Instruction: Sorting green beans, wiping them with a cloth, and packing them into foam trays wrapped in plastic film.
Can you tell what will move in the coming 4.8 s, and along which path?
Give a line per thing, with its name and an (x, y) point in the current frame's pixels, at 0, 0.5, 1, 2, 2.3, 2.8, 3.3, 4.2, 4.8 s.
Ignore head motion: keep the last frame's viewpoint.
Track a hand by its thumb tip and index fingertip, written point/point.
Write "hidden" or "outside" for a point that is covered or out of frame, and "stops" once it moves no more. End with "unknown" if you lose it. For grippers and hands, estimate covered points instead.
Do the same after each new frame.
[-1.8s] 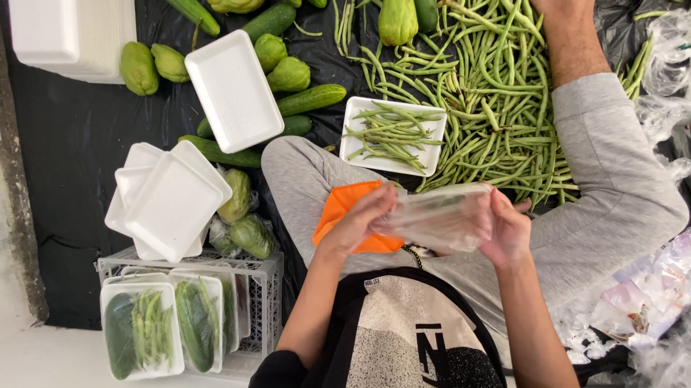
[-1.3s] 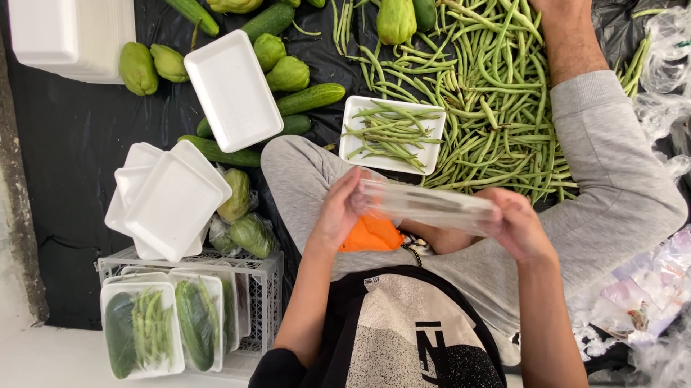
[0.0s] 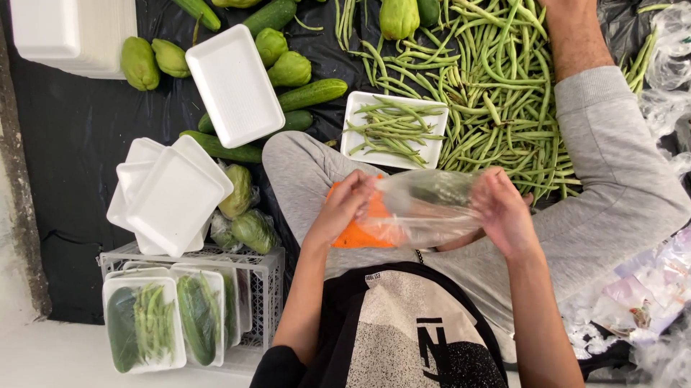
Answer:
clear plastic film: (423, 208) (418, 213) (414, 225) (424, 208) (400, 207) (412, 204) (420, 219) (423, 207) (413, 216)
left hand: (371, 188)/(371, 190) (372, 181)/(382, 195) (383, 192)/(396, 194) (383, 193)/(368, 215) (350, 162)/(342, 189) (365, 186)/(370, 180) (383, 191)/(391, 198) (382, 175)/(386, 202) (401, 182)/(411, 188)
right hand: (490, 177)/(489, 184) (466, 187)/(454, 205) (460, 191)/(451, 211) (464, 168)/(452, 171) (441, 202)/(436, 195) (449, 172)/(443, 179) (462, 227)/(448, 228) (471, 189)/(465, 193) (436, 186)/(425, 187)

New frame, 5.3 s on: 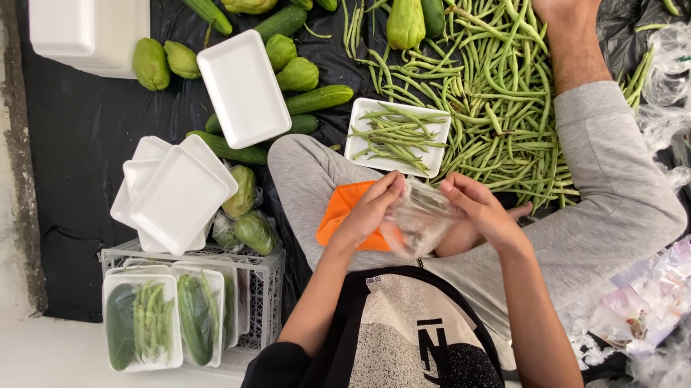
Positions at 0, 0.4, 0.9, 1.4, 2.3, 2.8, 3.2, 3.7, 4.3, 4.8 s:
clear plastic film: (418, 218) (419, 218) (410, 214) (401, 221) (414, 203) (408, 182) (386, 134) (380, 126) (386, 123) (388, 119)
left hand: (401, 181)/(404, 196) (415, 176)/(413, 194) (391, 172)/(390, 197) (399, 186)/(403, 198) (372, 169)/(377, 193) (366, 159)/(370, 167) (344, 118)/(344, 126) (344, 95)/(345, 104) (347, 96)/(353, 98) (353, 99)/(361, 97)
right hand: (446, 185)/(447, 201) (437, 190)/(424, 187) (439, 183)/(441, 201) (411, 197)/(401, 190) (460, 156)/(448, 173) (448, 153)/(445, 167) (408, 108)/(411, 112) (399, 113)/(400, 112) (412, 106)/(416, 111) (415, 106)/(416, 108)

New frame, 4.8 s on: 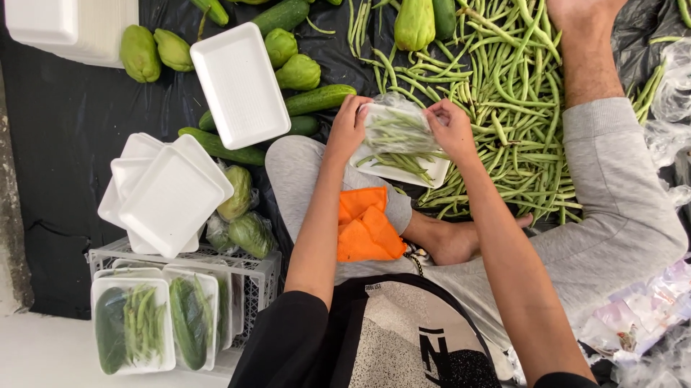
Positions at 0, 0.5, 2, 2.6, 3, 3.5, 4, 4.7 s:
clear plastic film: (397, 125) (412, 123) (409, 118) (409, 120) (409, 119) (408, 120) (406, 120) (413, 126)
left hand: (364, 104)/(372, 101) (365, 104)/(371, 107) (405, 141)/(400, 143) (404, 139)/(403, 144) (405, 146)/(410, 150) (401, 147)/(413, 152) (415, 156)/(409, 160) (416, 153)/(410, 152)
right hand: (426, 113)/(426, 115) (464, 116)/(465, 118) (454, 150)/(451, 138) (451, 136)/(456, 137) (452, 111)/(462, 111) (453, 138)/(448, 131) (446, 120)/(437, 125) (453, 114)/(468, 115)

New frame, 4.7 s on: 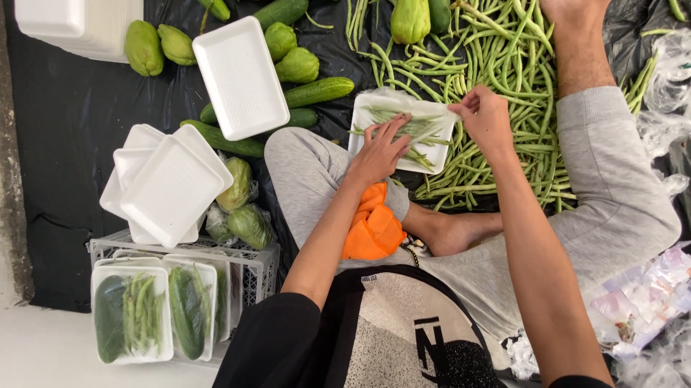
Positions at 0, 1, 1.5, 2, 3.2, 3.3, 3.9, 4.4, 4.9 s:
clear plastic film: (408, 119) (409, 118) (409, 115) (410, 119) (405, 124) (408, 123) (419, 119) (405, 186) (389, 208)
white foam tray of green beans: (402, 134) (401, 132) (402, 132) (403, 136) (400, 140) (401, 140) (421, 133) (413, 201) (396, 210)
left hand: (411, 145)/(405, 145) (409, 143)/(407, 143) (414, 148)/(409, 147) (412, 146)/(406, 149) (399, 158)/(411, 166) (401, 159)/(412, 166) (364, 129)/(365, 118) (381, 166)/(379, 156) (374, 202)/(364, 181)
right hand: (448, 107)/(462, 107) (464, 105)/(465, 107) (459, 104)/(459, 106) (463, 133)/(464, 120) (431, 150)/(447, 154) (430, 147)/(446, 152) (454, 131)/(452, 130) (446, 169)/(432, 163) (409, 157)/(423, 147)

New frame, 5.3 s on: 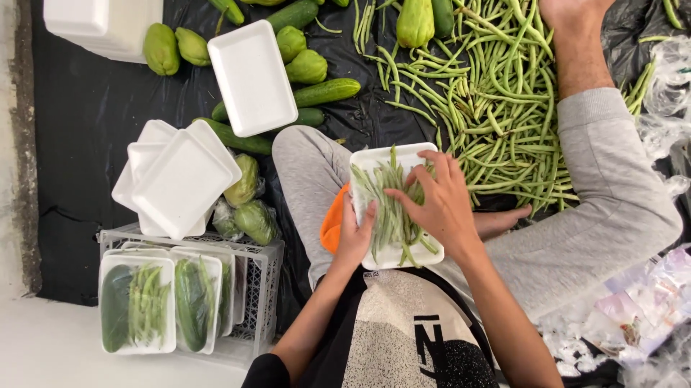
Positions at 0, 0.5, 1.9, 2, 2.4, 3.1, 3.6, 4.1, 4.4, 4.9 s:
clear plastic film: (387, 205) (381, 210) (397, 225) (396, 228) (392, 231) (389, 231) (379, 236) (377, 230) (378, 231) (386, 231)
white foam tray of green beans: (396, 207) (391, 215) (399, 236) (397, 238) (393, 240) (390, 239) (383, 243) (381, 237) (382, 236) (390, 234)
left hand: (376, 203)/(369, 188) (371, 210)/(356, 190) (385, 199)/(383, 171) (397, 193)/(402, 178) (401, 187)/(393, 188) (380, 182)/(398, 179) (387, 181)/(381, 182) (395, 175)/(389, 174) (391, 153)/(389, 154) (366, 218)/(353, 217)
right hand: (386, 192)/(413, 185) (399, 181)/(404, 188) (426, 171)/(423, 176) (424, 173)/(422, 180) (413, 181)/(410, 183) (406, 199)/(412, 198) (412, 186)/(412, 192) (418, 190)/(404, 174) (408, 178)/(397, 175) (425, 179)/(415, 175)

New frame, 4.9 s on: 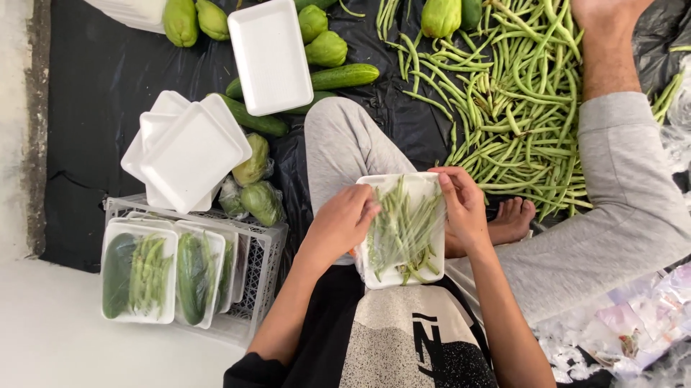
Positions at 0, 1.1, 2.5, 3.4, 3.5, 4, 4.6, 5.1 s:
clear plastic film: (397, 226) (404, 230) (416, 181) (396, 239) (396, 239) (392, 233) (386, 231) (394, 233)
white foam tray of green beans: (402, 230) (409, 233) (419, 172) (389, 233) (388, 233) (386, 232) (383, 230) (390, 233)
left hand: (378, 211)/(365, 209) (375, 181)/(377, 178) (401, 255)/(406, 264) (405, 206)/(402, 210) (403, 188)/(398, 192) (393, 162)/(382, 165) (390, 155)/(382, 158) (415, 166)/(407, 165)
right hand: (442, 176)/(430, 172) (456, 182)/(443, 179) (494, 173)/(486, 152) (430, 196)/(414, 187) (428, 195)/(412, 187) (426, 190)/(408, 182) (436, 199)/(431, 197) (430, 188)/(425, 185)

